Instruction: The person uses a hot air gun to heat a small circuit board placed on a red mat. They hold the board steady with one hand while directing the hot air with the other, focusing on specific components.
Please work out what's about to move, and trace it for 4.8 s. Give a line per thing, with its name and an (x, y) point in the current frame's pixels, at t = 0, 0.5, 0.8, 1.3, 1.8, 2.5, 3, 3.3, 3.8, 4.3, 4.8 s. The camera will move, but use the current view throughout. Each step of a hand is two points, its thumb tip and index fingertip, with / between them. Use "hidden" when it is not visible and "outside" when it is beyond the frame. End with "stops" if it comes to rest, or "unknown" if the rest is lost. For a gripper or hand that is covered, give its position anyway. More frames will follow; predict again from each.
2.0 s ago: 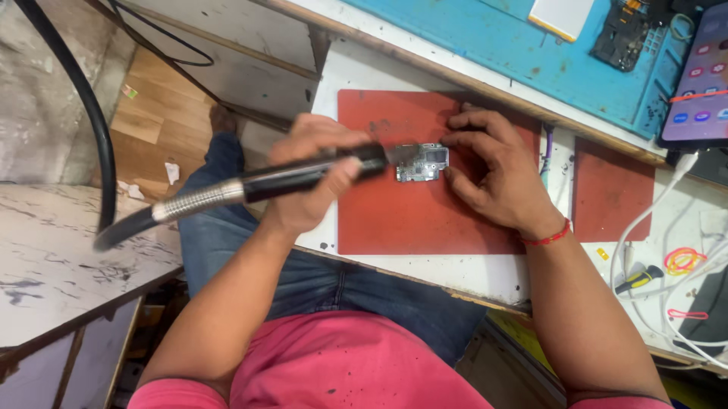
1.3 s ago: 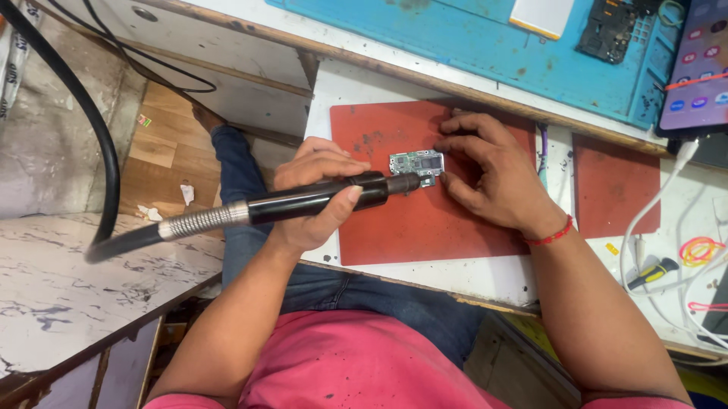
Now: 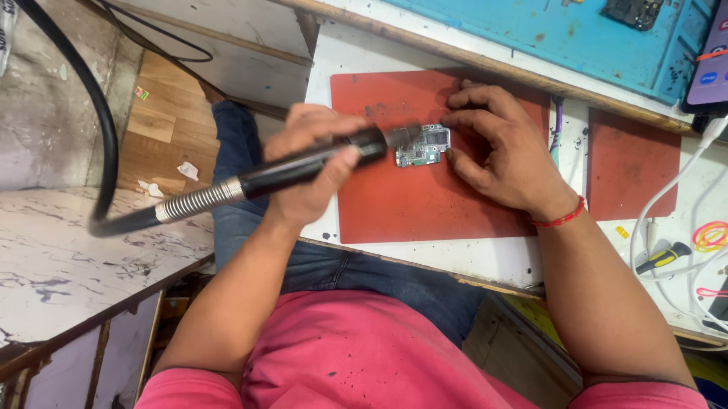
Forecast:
left hand: (360, 159)/(357, 130) (356, 153)/(356, 130) (365, 162)/(361, 134) (358, 157)/(357, 130) (357, 157)/(353, 131) (376, 173)/(371, 133) (356, 164)/(355, 134) (353, 159)/(351, 134) (360, 163)/(360, 139) (359, 163)/(361, 136) (354, 157)/(353, 134)

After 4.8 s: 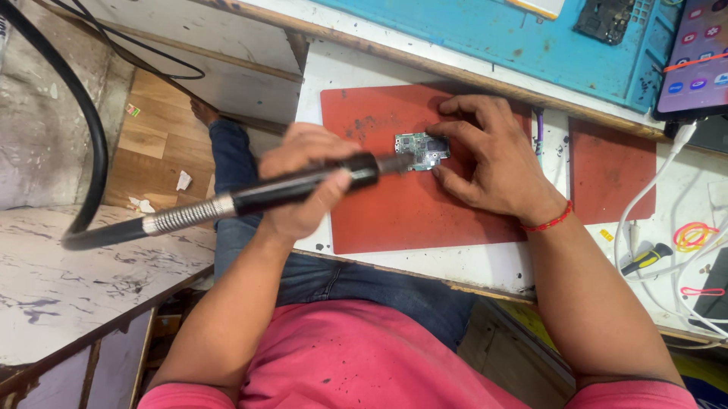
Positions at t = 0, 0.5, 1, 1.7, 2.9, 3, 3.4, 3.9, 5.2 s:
black hot air gun: (289, 189) (284, 178) (287, 181) (287, 187) (289, 194) (282, 184) (277, 211) (275, 197) (278, 208)
left hand: (345, 169)/(343, 147) (347, 169)/(343, 146) (352, 175)/(349, 147) (353, 177)/(350, 151) (348, 180)/(346, 153) (338, 167)/(335, 143) (331, 187)/(326, 162) (332, 179)/(323, 155) (340, 193)/(329, 166)

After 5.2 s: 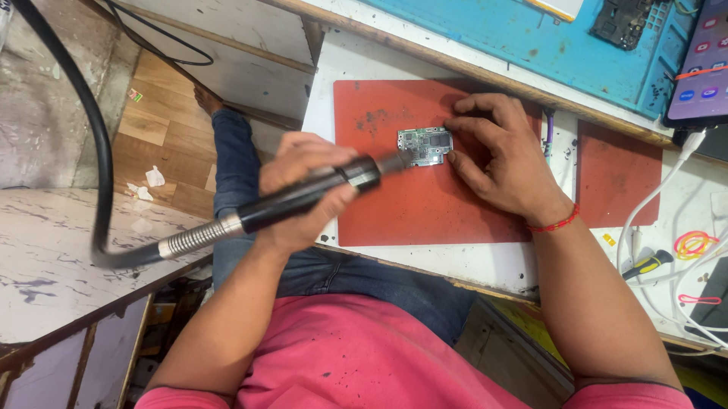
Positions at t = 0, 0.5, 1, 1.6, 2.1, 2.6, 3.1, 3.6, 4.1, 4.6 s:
black hot air gun: (293, 199) (293, 195) (293, 201) (292, 189) (293, 191) (313, 195) (316, 201) (297, 199) stops
small circuit board: (424, 147) (423, 149) (423, 150) (423, 157) (417, 163) (419, 155) (419, 155) (434, 137) (432, 140) (431, 146)
left hand: (356, 187)/(346, 159) (355, 184)/(345, 156) (353, 186)/(345, 159) (353, 178)/(343, 152) (356, 186)/(345, 155) (371, 192)/(364, 161) (371, 195)/(363, 164) (354, 179)/(343, 154) stops
right hand: (455, 155)/(452, 125) (456, 155)/(449, 127) (454, 156)/(448, 127) (454, 161)/(444, 133) (449, 167)/(438, 138) (451, 163)/(444, 133) (450, 164)/(442, 134) (458, 151)/(460, 119) (445, 165)/(445, 124) (451, 166)/(445, 125)

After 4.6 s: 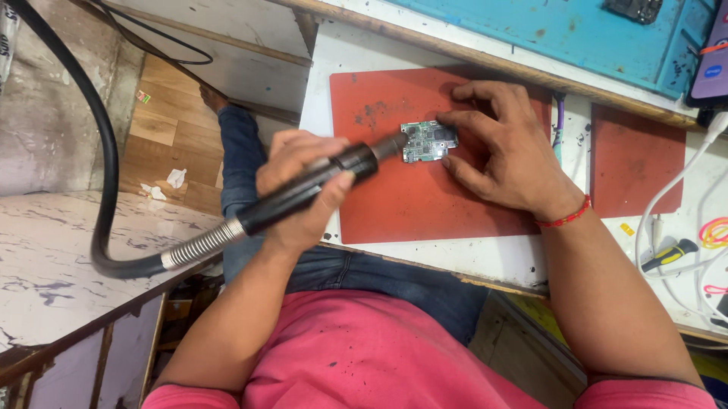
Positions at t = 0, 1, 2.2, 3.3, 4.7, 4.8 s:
black hot air gun: (295, 197) (298, 192) (320, 198) (296, 186) (293, 192) (293, 197)
small circuit board: (429, 141) (418, 153) (415, 151) (426, 140) stops
left hand: (351, 177)/(341, 148) (363, 189)/(352, 155) (378, 191)/(366, 153) (354, 172)/(344, 143) (354, 174)/(340, 147) (355, 184)/(344, 155)
right hand: (452, 160)/(444, 118) (456, 160)/(444, 129) (451, 157)/(443, 127) (455, 335)/(450, 335) (450, 155)/(442, 121) (451, 154)/(443, 120)

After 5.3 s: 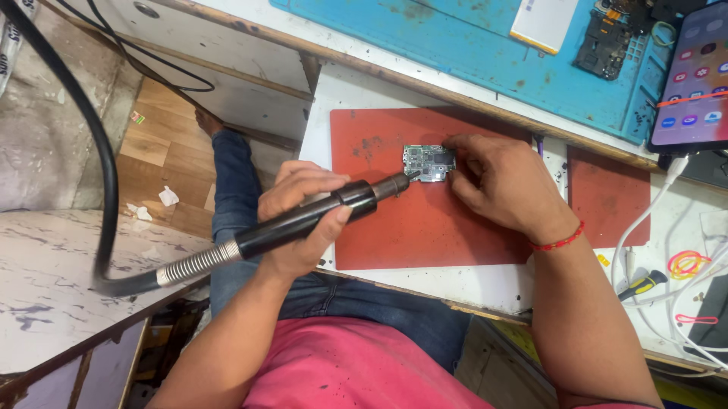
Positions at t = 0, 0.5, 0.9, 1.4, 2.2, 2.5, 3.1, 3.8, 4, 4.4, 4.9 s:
black hot air gun: (291, 225) (310, 224) (310, 218) (306, 218) (296, 220) (293, 212) (307, 219) stops
small circuit board: (429, 162) (420, 175) (420, 178) (422, 174) (429, 171) (432, 168) (421, 177) (418, 172) stops
left hand: (350, 201)/(339, 177) (365, 206)/(354, 178) (368, 204)/(357, 176) (366, 208)/(356, 180) (348, 197)/(338, 174) (353, 199)/(344, 176) (363, 201)/(353, 176) (364, 215)/(355, 187) (365, 209)/(357, 185) (366, 215)/(359, 187) (370, 213)/(361, 184)
right hand: (456, 175)/(450, 144) (451, 184)/(439, 153) (450, 186)/(438, 158) (453, 184)/(442, 155) (459, 178)/(448, 151) (459, 175)/(450, 144) (451, 184)/(439, 156) stops

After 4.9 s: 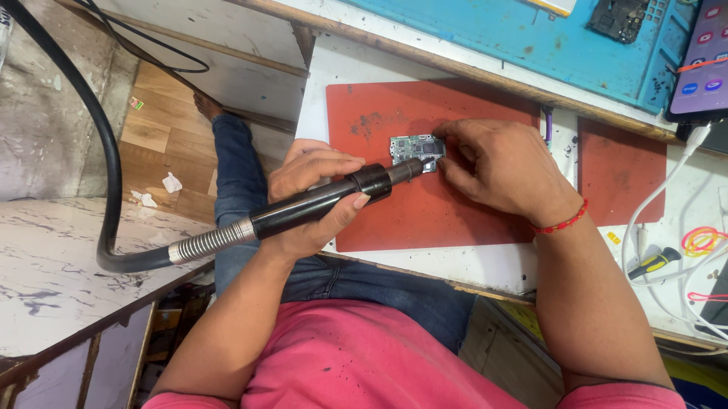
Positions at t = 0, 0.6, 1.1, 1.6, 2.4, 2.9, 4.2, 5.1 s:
black hot air gun: (306, 206) (306, 206) (301, 205) (298, 204) (296, 201) (292, 197) (288, 195) (300, 201)
small circuit board: (417, 153) (418, 154) (419, 152) (428, 147) (432, 150) (429, 149) (424, 144) (409, 156)
left hand: (367, 198)/(357, 167) (364, 199)/(357, 170) (364, 196)/(354, 168) (356, 187)/(345, 161) (352, 185)/(343, 159) (354, 189)/(343, 162) (346, 181)/(337, 156) (357, 183)/(344, 156)
right hand: (447, 162)/(442, 133) (448, 161)/(442, 133) (450, 161)/(445, 133) (440, 172)/(437, 132) (441, 171)/(430, 127) (436, 172)/(425, 128) (458, 153)/(444, 121) (444, 164)/(428, 128)

